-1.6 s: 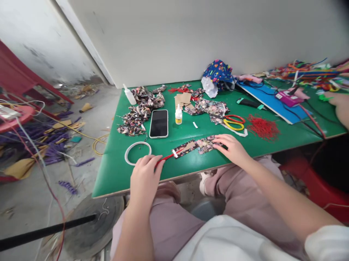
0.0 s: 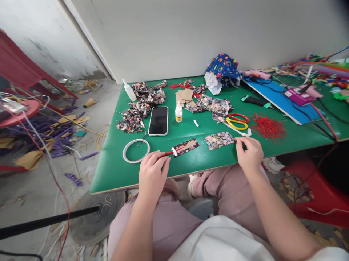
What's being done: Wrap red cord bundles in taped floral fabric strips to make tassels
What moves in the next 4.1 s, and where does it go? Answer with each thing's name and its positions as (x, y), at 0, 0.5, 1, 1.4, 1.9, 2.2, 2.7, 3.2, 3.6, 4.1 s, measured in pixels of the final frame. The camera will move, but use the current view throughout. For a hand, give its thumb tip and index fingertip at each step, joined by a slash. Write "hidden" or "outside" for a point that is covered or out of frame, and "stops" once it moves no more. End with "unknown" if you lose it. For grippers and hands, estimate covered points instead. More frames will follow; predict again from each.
left hand: (168, 160)/(170, 159) (171, 159)/(174, 155) (177, 157)/(177, 157) (179, 157)/(178, 159) (183, 152)/(185, 144) (183, 152)/(185, 145) (173, 158)/(175, 147) (155, 154)/(165, 147) (157, 160)/(166, 153) (168, 162)/(176, 156)
right hand: (239, 141)/(235, 139) (239, 141)/(235, 139) (238, 141)/(235, 139) (238, 141)/(235, 140) (238, 141)/(235, 140) (238, 141)/(234, 140) (230, 145)/(228, 139) (197, 142)/(192, 141) (176, 150)/(174, 152) (190, 111)/(193, 108)

